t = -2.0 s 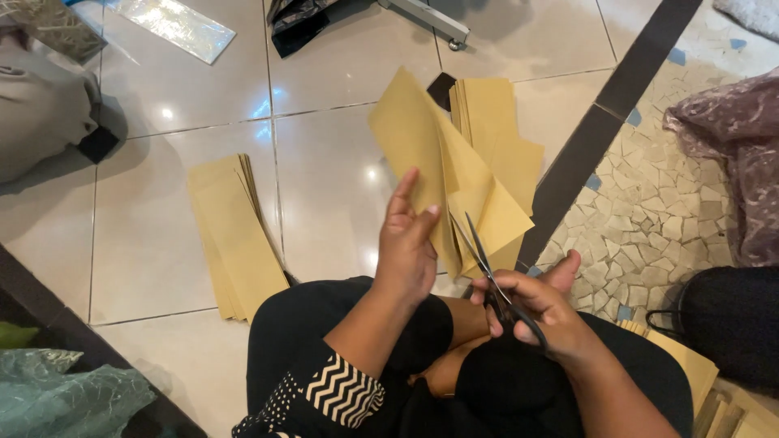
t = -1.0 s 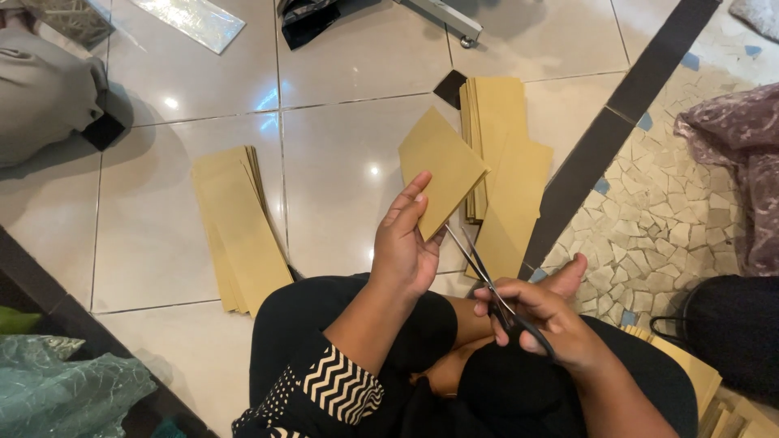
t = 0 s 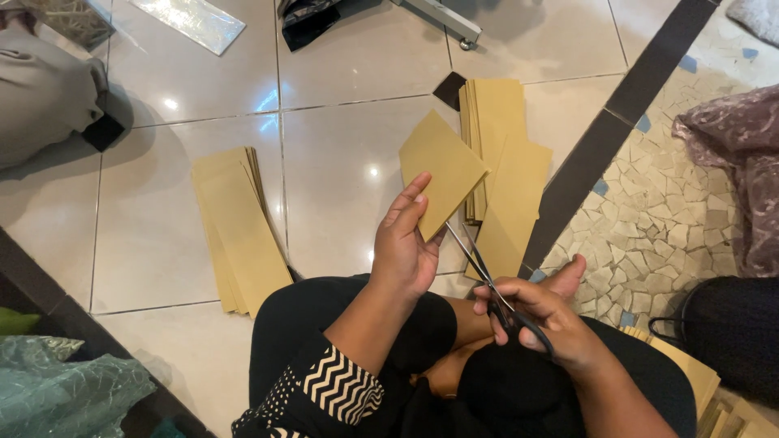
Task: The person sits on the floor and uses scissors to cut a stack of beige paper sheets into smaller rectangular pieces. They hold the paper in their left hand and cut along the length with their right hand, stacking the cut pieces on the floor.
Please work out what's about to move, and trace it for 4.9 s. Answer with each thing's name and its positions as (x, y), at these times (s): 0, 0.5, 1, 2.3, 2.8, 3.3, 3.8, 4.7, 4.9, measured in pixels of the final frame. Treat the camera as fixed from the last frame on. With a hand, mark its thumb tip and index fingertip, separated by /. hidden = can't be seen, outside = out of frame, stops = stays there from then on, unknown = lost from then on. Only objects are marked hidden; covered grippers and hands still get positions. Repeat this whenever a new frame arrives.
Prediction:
black-handled scissors: (488, 283) (488, 284) (488, 283) (495, 276) (509, 274) (505, 276) (507, 274) (537, 258) (558, 260)
folded beige paper sheet: (443, 169) (444, 171) (445, 171) (450, 168) (447, 167) (457, 171) (463, 174) (458, 170) (468, 176)
left hand: (424, 199)/(426, 177) (425, 200)/(427, 177) (429, 201)/(430, 178) (470, 227)/(458, 180) (456, 219)/(446, 174) (449, 216)/(454, 179) (453, 220)/(460, 185) (462, 221)/(458, 181) (462, 220)/(468, 191)
right hand: (523, 334)/(493, 289) (521, 334)/(493, 289) (517, 333)/(486, 290) (526, 325)/(493, 279) (541, 327)/(511, 279) (536, 329)/(507, 282) (539, 326)/(509, 279) (545, 317)/(517, 268) (530, 309)/(530, 267)

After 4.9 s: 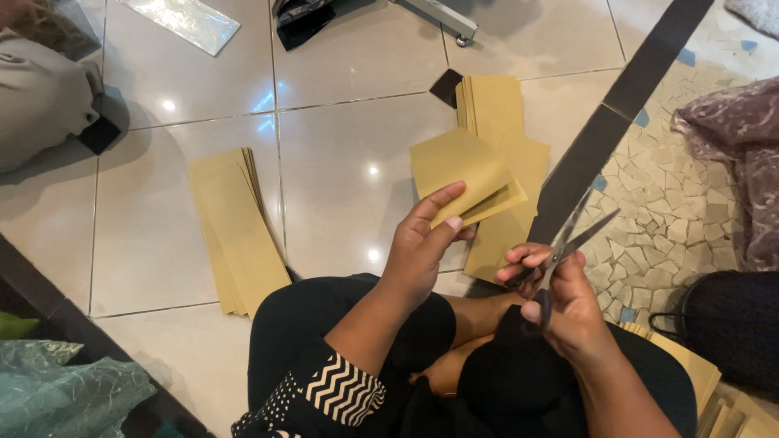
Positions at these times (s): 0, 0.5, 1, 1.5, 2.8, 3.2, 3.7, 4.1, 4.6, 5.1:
black-handled scissors: (555, 257) (496, 279) (495, 278) (496, 278) (495, 275) (573, 259) (592, 324) (559, 297) stops
folded beige paper sheet: (464, 174) (466, 174) (463, 175) (447, 168) (461, 174) (474, 194) (487, 211) (480, 235) stops
left hand: (458, 218)/(464, 188) (456, 220)/(464, 190) (456, 218)/(462, 187) (458, 220)/(453, 181) (461, 225)/(466, 191) (468, 234)/(467, 189) (489, 260)/(494, 222) (492, 271)/(501, 239) (495, 272)/(503, 250) (497, 274)/(507, 256)
right hand: (527, 307)/(527, 264) (515, 334)/(491, 289) (515, 330)/(486, 290) (518, 330)/(495, 285) (515, 322)/(483, 289) (519, 280)/(544, 266) (518, 273)/(524, 239) (510, 279)/(510, 256) (509, 285)/(505, 265) (508, 288)/(501, 270)

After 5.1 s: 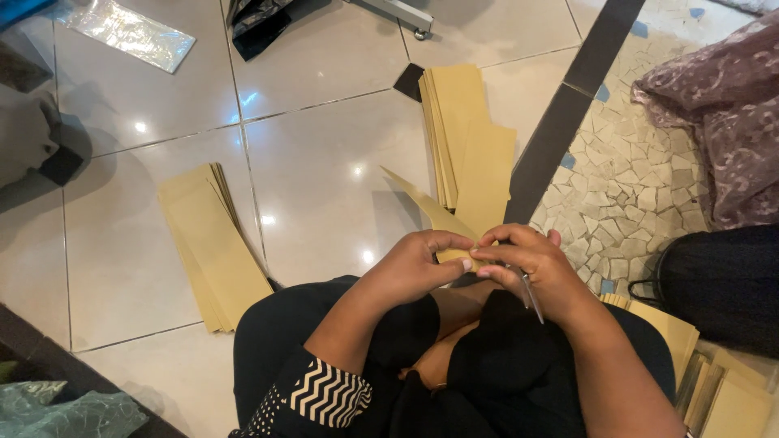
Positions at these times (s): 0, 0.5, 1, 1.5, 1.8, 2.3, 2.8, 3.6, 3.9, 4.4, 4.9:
left hand: (469, 263)/(478, 243) (472, 259)/(474, 245) (465, 260)/(473, 248) (460, 259)/(469, 246) (462, 262)/(472, 249) (462, 265)/(474, 253) (464, 267)/(477, 254) (467, 268)/(478, 258) stops
right hand: (480, 275)/(473, 258) (475, 275)/(466, 261) (477, 268)/(469, 263) (480, 266)/(474, 261) (481, 270)/(474, 263) (482, 275)/(476, 269) (484, 279)/(476, 272) (484, 276)/(476, 272) (486, 272)/(478, 274) stops

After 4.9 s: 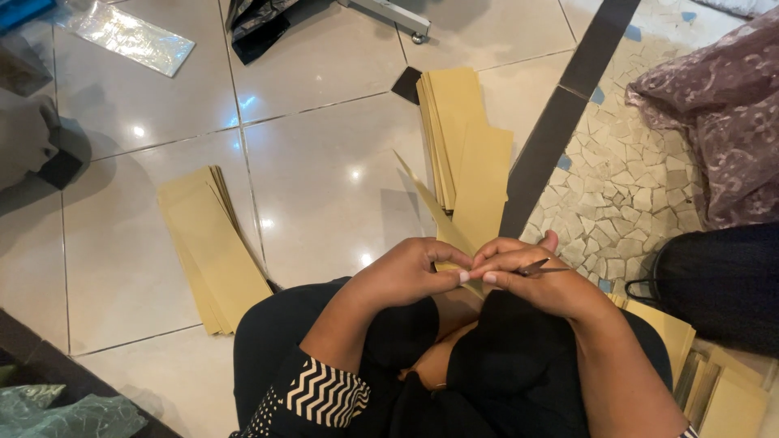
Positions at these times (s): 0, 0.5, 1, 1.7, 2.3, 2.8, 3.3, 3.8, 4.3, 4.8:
black-handled scissors: (531, 269) (534, 267) (513, 286) (505, 279) (490, 206) (452, 248) (449, 245) (428, 250) (433, 259) (443, 246)
folded beige paper sheet: (446, 226) (448, 227) (440, 216) (445, 200) (373, 160) (383, 157) (388, 158) (388, 160) (375, 155) (395, 161)
left hand: (466, 276)/(476, 264) (464, 273)/(475, 263) (461, 261)/(469, 248) (446, 242)/(458, 222) (375, 184)/(373, 161) (381, 181)/(379, 158) (384, 183)/(382, 159) (388, 184)/(389, 162) (375, 180)/(373, 159) (391, 188)/(392, 162)
right hand: (482, 277)/(471, 279) (481, 279)/(471, 279) (477, 276)/(466, 264) (484, 240)/(481, 235) (514, 236)/(492, 202) (465, 288)/(446, 245) (460, 291)/(440, 243) (445, 289)/(429, 253) (456, 307)/(432, 255) (462, 283)/(437, 251)

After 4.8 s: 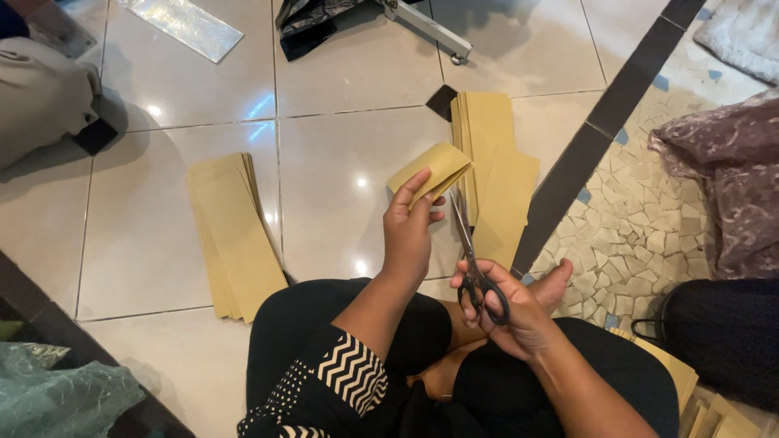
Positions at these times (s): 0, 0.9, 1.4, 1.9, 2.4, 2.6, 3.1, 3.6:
black-handled scissors: (470, 258) (543, 245) (507, 276) (501, 275) (514, 271) (533, 271) (518, 266) (521, 263)
folded beige paper sheet: (433, 170) (507, 155) (430, 133) (410, 126) (429, 129) (413, 121) (400, 115) (395, 118)
left hand: (427, 196)/(429, 172) (453, 218)/(455, 199) (441, 207)/(438, 172) (440, 204)/(436, 173) (457, 219)/(446, 178) (444, 204)/(428, 162) (436, 198)/(423, 156) (439, 205)/(431, 165)
right hand: (487, 296)/(462, 263) (543, 297)/(533, 241) (513, 324)/(508, 275) (503, 326)/(503, 278) (547, 325)/(512, 273) (570, 321)/(537, 270) (549, 322)/(511, 270) (552, 319)/(521, 269)

